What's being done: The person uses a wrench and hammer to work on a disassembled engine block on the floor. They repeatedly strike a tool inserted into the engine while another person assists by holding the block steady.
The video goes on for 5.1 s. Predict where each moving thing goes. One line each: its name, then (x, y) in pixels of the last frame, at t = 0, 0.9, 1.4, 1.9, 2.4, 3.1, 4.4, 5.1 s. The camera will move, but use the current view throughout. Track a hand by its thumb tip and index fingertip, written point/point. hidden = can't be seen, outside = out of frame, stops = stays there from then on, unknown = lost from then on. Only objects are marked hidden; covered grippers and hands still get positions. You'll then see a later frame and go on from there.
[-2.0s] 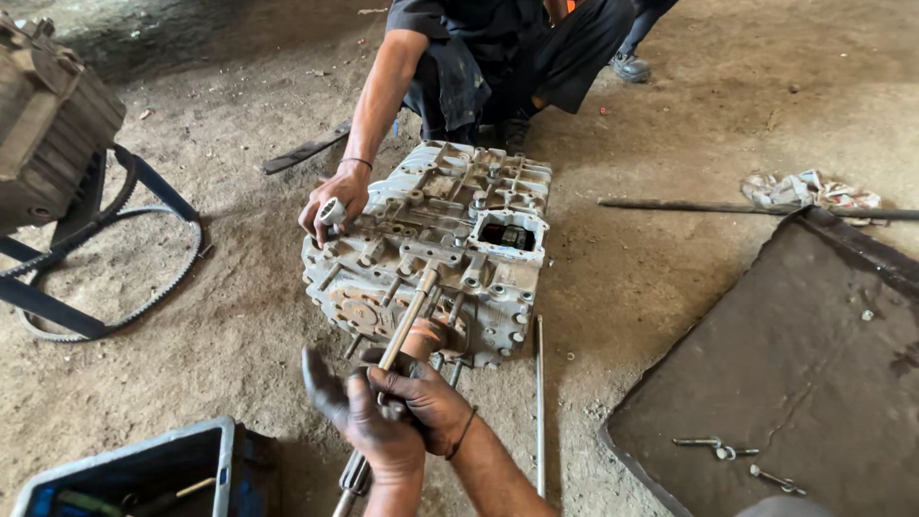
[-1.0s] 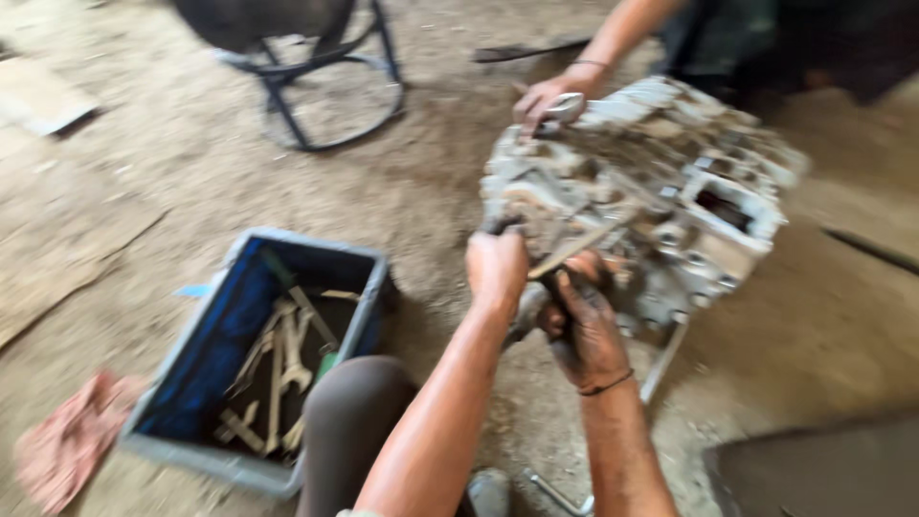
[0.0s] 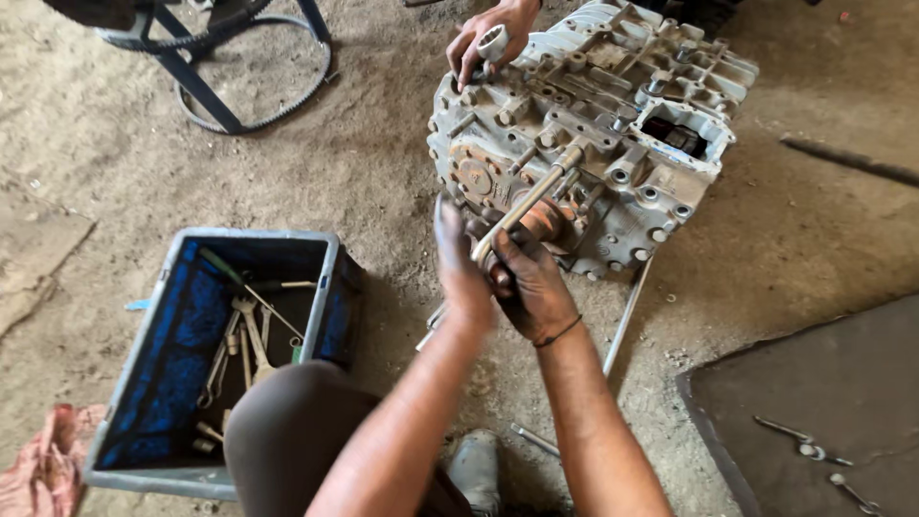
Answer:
L-shaped socket wrench: (520, 210) (538, 206) (546, 198) (529, 208) (525, 218) (516, 220) (520, 212) (522, 213)
left hand: (448, 204)/(443, 186) (490, 171)/(455, 131) (513, 185)/(476, 138) (529, 236)/(479, 189) (451, 230)/(445, 211) (419, 214)/(471, 211) (443, 218)/(466, 215) (433, 213)/(429, 210)
right hand: (501, 235)/(491, 225) (503, 247)/(484, 242) (519, 239)/(493, 250) (515, 250)/(492, 243) (496, 241)/(493, 243) (500, 238)/(484, 239) (499, 238)/(498, 241) (486, 224)/(478, 222)

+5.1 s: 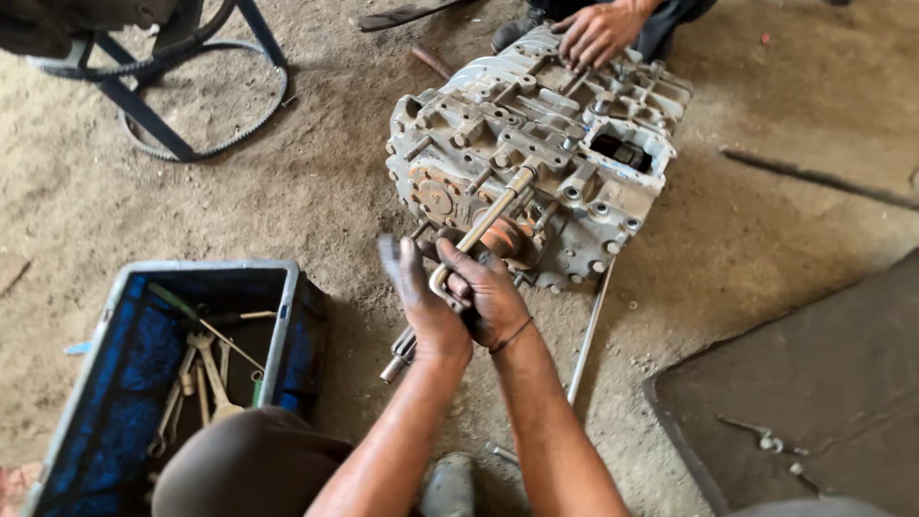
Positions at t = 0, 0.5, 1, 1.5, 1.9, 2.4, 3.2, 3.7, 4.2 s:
L-shaped socket wrench: (480, 230) (489, 233) (570, 227) (727, 252) (732, 253) (804, 271) (508, 244) (458, 190) (469, 196)
steel bolt: hidden hidden hidden hidden (510, 172) (511, 179) (882, 492) stops
left hand: (389, 234)/(388, 231) (403, 193)/(399, 186) (488, 185)/(479, 183) (519, 172)/(489, 176) (537, 176)/(487, 159) (545, 188)/(540, 189) (458, 297)/(419, 263) (446, 214)/(427, 197) (436, 235)/(432, 220)
right hand: (444, 243)/(437, 240) (471, 260)/(460, 259) (522, 301)/(519, 275) (644, 325)/(643, 288) (656, 330)/(652, 292) (711, 348)/(705, 305) (505, 264)/(490, 276) (451, 218)/(425, 224) (452, 213)/(445, 222)

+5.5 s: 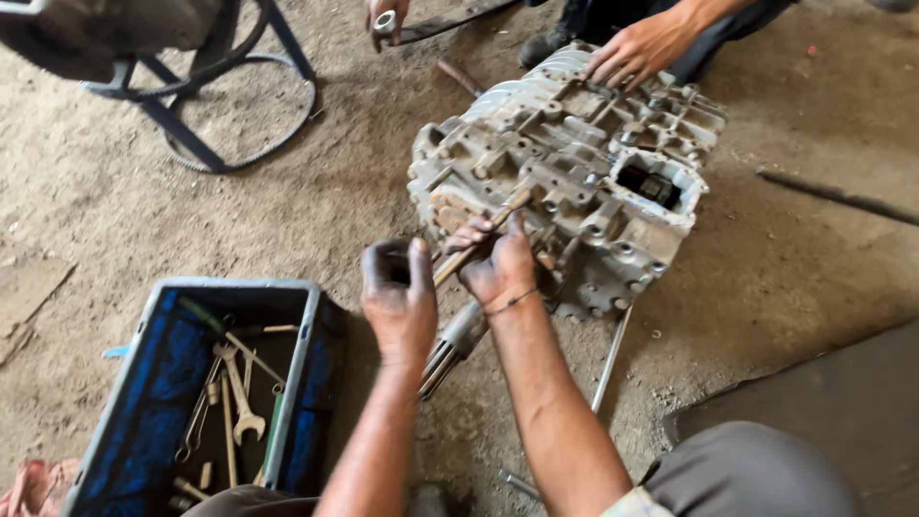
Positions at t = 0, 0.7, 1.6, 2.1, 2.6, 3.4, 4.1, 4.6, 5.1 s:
L-shaped socket wrench: (474, 244) (265, 332) (465, 296) (549, 297) (537, 282) (564, 268) (504, 197) (528, 249) (467, 153)
left hand: (412, 242)/(395, 247) (148, 271)/(206, 275) (473, 284)/(469, 272) (519, 277)/(527, 264) (507, 201)/(497, 214) (521, 194)/(500, 203) (467, 172)/(479, 189) (482, 177)/(475, 183) (496, 187)/(500, 192)
right hand: (524, 210)/(492, 226) outside/(855, 211) (504, 279)/(506, 289) (543, 310)/(542, 270) (549, 308)/(563, 306) (595, 269)/(595, 270) (574, 101)/(562, 147) (625, 233)/(600, 249) (394, 12)/(416, 35)

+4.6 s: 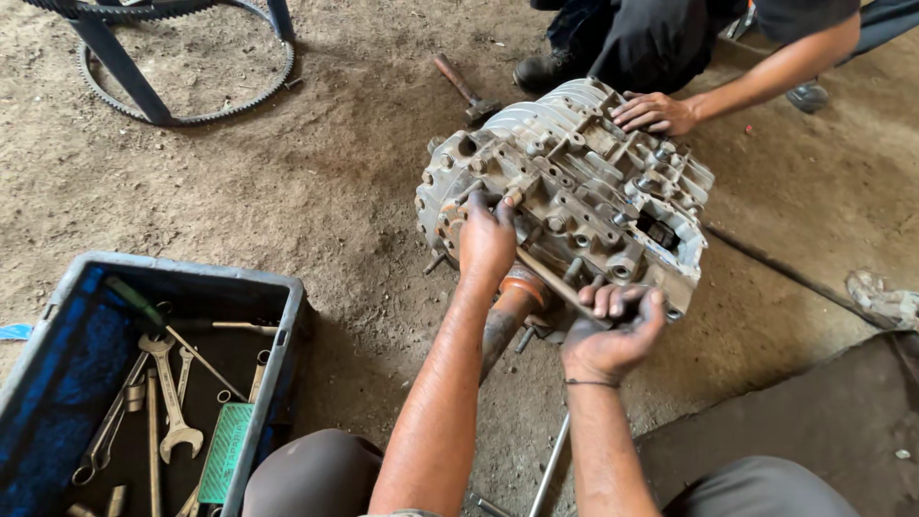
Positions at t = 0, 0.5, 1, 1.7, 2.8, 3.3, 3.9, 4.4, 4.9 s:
L-shaped socket wrench: (553, 280) (507, 173) (518, 222) (452, 139) (537, 345) (505, 309) (503, 294) (466, 293) (490, 279)
left hand: (508, 198)/(494, 200) (507, 207)/(513, 213) (464, 161)/(452, 166) (451, 164)/(455, 178) (531, 181)/(532, 171) (513, 238)/(481, 229) (503, 355)/(473, 350) (479, 276)/(440, 267) (431, 242)/(455, 242)
right hand: (666, 284)/(636, 295) (508, 23)/(510, 49) (647, 198)/(610, 217) outside/(418, 8) (532, 260)/(515, 228) (534, 255)/(499, 262) (541, 243)/(515, 254) (500, 273)/(456, 277) (488, 284)/(479, 277)

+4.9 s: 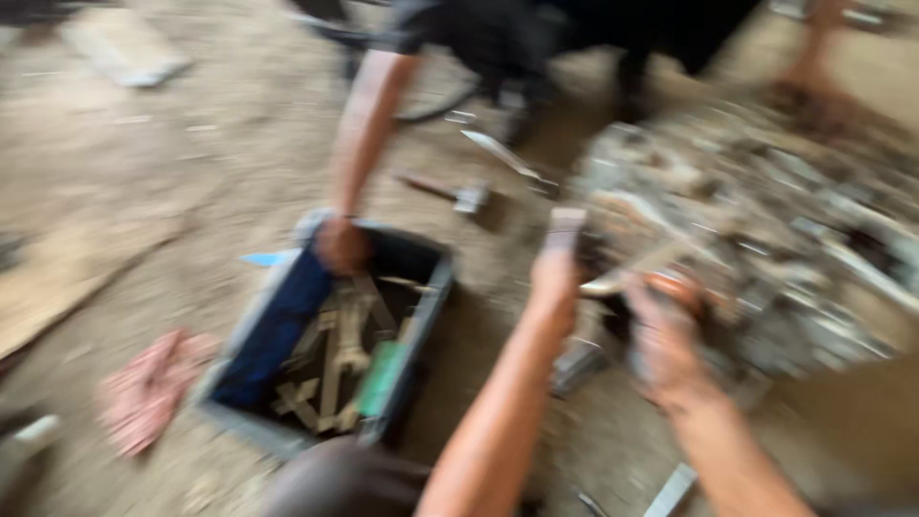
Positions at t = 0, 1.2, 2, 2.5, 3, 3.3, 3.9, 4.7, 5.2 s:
L-shaped socket wrench: (632, 273) (650, 266) (658, 266) (665, 265) (667, 267) (655, 263) (659, 279) (645, 271) (655, 292)
left hand: (576, 227)/(600, 232) (588, 222)/(601, 220) (601, 275)/(582, 241) (614, 277)/(602, 238) (611, 268)/(568, 229) (569, 257)/(544, 218) (633, 282)/(600, 241) (619, 264)/(590, 271) (637, 237)/(627, 223)
right hand: (629, 277)/(620, 269) (644, 276)/(619, 277) (615, 283)/(596, 290) (628, 270)/(603, 282) (631, 282)/(605, 282) (639, 260)/(617, 270) (633, 274)/(609, 281) (631, 273)/(621, 286) (628, 314)/(621, 316)

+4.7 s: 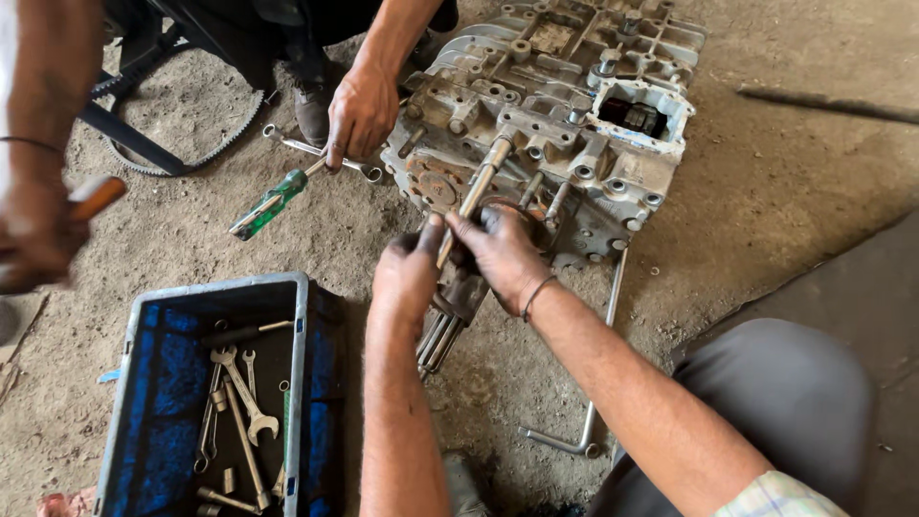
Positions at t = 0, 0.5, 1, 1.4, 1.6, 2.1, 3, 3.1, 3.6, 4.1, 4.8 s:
L-shaped socket wrench: (465, 210) (465, 228) (759, 108) (867, 98) (868, 93) (817, 112) (733, 124) (643, 141) (408, 206) (419, 190) (414, 171)
steel bolt: hidden (501, 148) (487, 153) (496, 152) (498, 148) (494, 151) (504, 215) (505, 223) hidden hidden hidden
left hand: (435, 215)/(426, 232) (440, 183)/(432, 173) (501, 153)/(478, 148) (490, 151)/(463, 147) (496, 152)/(472, 146) (479, 171)/(476, 149) (567, 231)/(572, 227) (486, 230)/(491, 223) (377, 264)/(379, 250) (389, 258)/(393, 237) (374, 225)/(364, 206)
right hand: (451, 218)/(455, 233) (447, 261)/(450, 263) (718, 137)/(702, 136) (847, 106)/(816, 103) (839, 112)/(805, 108) (805, 114)/(768, 116) (715, 164)/(687, 153) (620, 182)/(594, 190) (406, 204)/(396, 223) (414, 196)/(402, 211) (419, 179)/(398, 192)

